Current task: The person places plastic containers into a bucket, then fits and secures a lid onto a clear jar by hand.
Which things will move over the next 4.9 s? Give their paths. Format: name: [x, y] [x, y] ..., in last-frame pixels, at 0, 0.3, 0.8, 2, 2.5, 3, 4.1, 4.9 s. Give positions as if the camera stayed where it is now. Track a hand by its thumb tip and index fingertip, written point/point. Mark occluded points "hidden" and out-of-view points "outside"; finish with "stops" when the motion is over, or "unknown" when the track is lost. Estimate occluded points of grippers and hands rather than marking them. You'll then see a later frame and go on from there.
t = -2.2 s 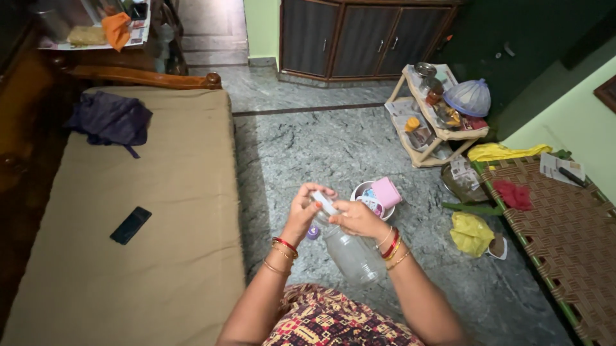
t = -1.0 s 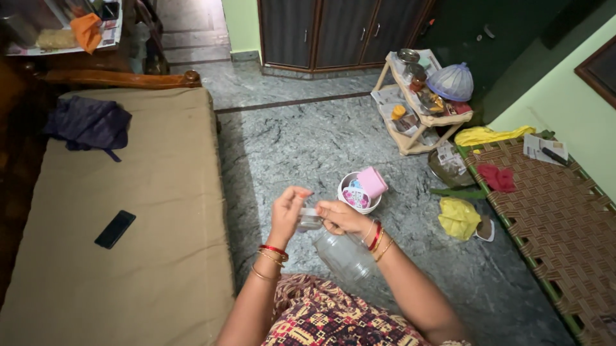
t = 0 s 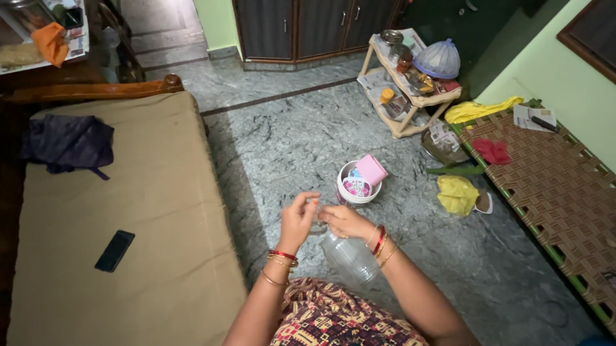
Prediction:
large clear plastic jar: [350, 257] [346, 259] [345, 253] [343, 251] [346, 253] [342, 255] [342, 250] [353, 219]
small clear jar with white lid: [317, 218] [318, 220] [307, 224] [313, 223] [304, 228] [308, 228] [304, 229] [288, 212]
left hand: [314, 201]/[316, 195] [320, 200]/[316, 193] [296, 196]/[306, 193] [311, 204]/[309, 196] [285, 199]/[299, 196] [305, 206]/[306, 199] [295, 203]/[302, 201] [278, 198]/[279, 195]
right hand: [323, 214]/[317, 215] [317, 214]/[314, 221] [315, 216]/[312, 222] [315, 218]/[315, 220] [314, 218]/[309, 224] [311, 219]/[307, 223] [312, 226]/[308, 223] [342, 178]/[342, 177]

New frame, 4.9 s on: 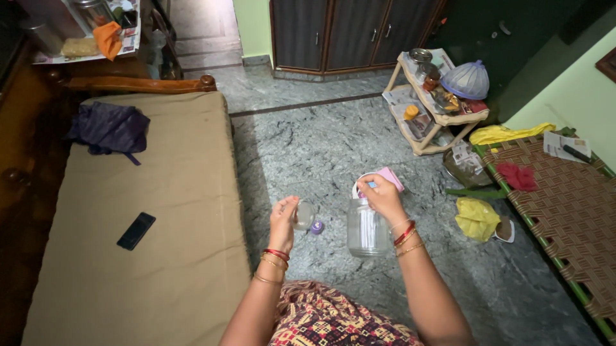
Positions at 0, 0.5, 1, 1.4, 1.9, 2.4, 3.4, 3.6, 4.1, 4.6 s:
large clear plastic jar: [368, 228] [356, 232] [341, 237] [339, 236] [335, 235] [331, 225] [335, 222] [334, 209] [320, 208] [314, 214]
left hand: [294, 201]/[294, 197] [306, 209]/[311, 205] [330, 231]/[340, 224] [331, 237]/[341, 223] [345, 237]/[326, 219] [333, 230]/[329, 215] [325, 220]/[324, 214] [307, 215]/[316, 222] [292, 208]/[313, 206] [300, 214]/[303, 206]
right hand: [359, 185]/[359, 185] [347, 197]/[349, 197] [332, 201]/[333, 200] [329, 202]/[334, 205] [317, 210]/[329, 213] [329, 202]/[334, 205] [328, 199]/[340, 204] [336, 192]/[344, 198] [336, 195]/[333, 200] [336, 195]/[334, 208]

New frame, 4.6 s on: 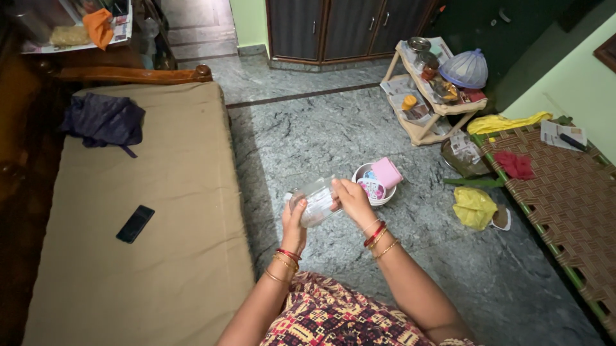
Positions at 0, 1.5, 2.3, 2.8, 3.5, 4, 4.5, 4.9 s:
large clear plastic jar: [314, 202] [295, 223] [297, 210] [305, 204] [305, 205] [312, 204] stops
small clear jar with white lid: [293, 202] [329, 200] [340, 242] [340, 236] [338, 239] [349, 239] [344, 237] [344, 239]
left hand: [300, 202]/[303, 193] [269, 206]/[310, 197] [267, 211]/[293, 199] [277, 203]/[299, 195] [311, 209]/[303, 174] [320, 230]/[300, 185] [327, 226]/[293, 183] [326, 229]/[294, 184]
right hand: [336, 182]/[334, 195] [339, 179]/[328, 191] [320, 224]/[310, 200] [319, 214]/[319, 211] [319, 219]/[323, 219] [325, 221]/[331, 221] stops

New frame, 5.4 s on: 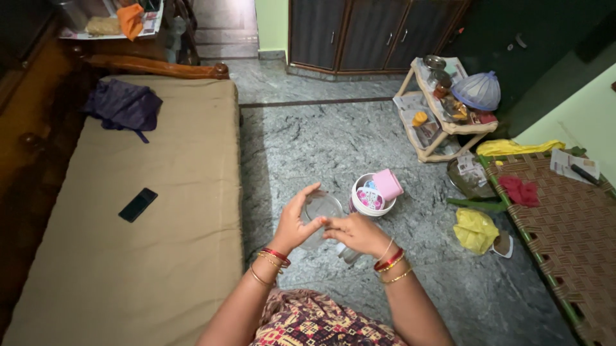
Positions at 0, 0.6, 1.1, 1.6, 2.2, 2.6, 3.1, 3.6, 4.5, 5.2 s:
large clear plastic jar: [320, 217] [322, 221] [320, 215] [316, 216] [321, 213] [326, 214] [319, 232] [317, 243] [315, 238] [306, 252]
small clear jar with white lid: [349, 252] [355, 258] [350, 247] [346, 248] [347, 248] [350, 251] [354, 252] [353, 257] [344, 250] [345, 233]
left hand: [327, 219]/[317, 185] [326, 249]/[312, 202] [268, 216]/[284, 157] [317, 224]/[315, 183] [333, 233]/[313, 191] [340, 235]/[322, 185] [327, 222]/[321, 217] [322, 216]/[312, 228] [335, 222]/[321, 226] [321, 215]/[309, 231]
right hand: [328, 235]/[326, 231] [332, 236]/[339, 234] [331, 226]/[336, 225] [326, 227]/[332, 227] [324, 225]/[331, 227] [334, 229]/[332, 228] [332, 232]/[337, 233] [332, 231]/[330, 240] [331, 228]/[327, 228] [322, 234]/[326, 228]

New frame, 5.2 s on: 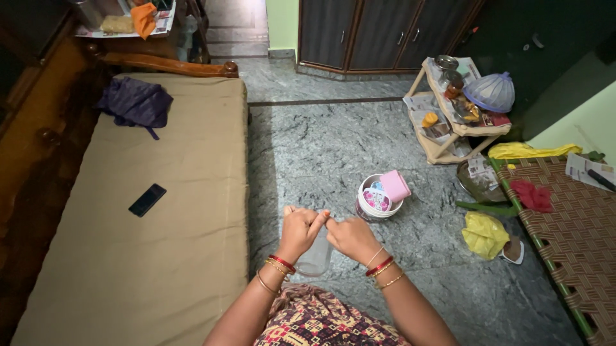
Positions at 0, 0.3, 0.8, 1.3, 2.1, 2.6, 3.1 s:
small clear jar with white lid: [351, 232] [352, 224] [353, 212] [326, 210] [326, 210] [325, 213] [321, 213]
left hand: [327, 213]/[315, 229] [327, 214]/[316, 229] [317, 212]/[307, 221] [340, 234]/[318, 192] [338, 231]/[323, 191] [337, 233]/[321, 191] [333, 235]/[315, 192]
right hand: [328, 232]/[332, 226] [328, 234]/[331, 227] [351, 208]/[349, 192] [338, 212]/[337, 201] [339, 205]/[333, 210] [340, 205]/[331, 212] [337, 212]/[328, 210]

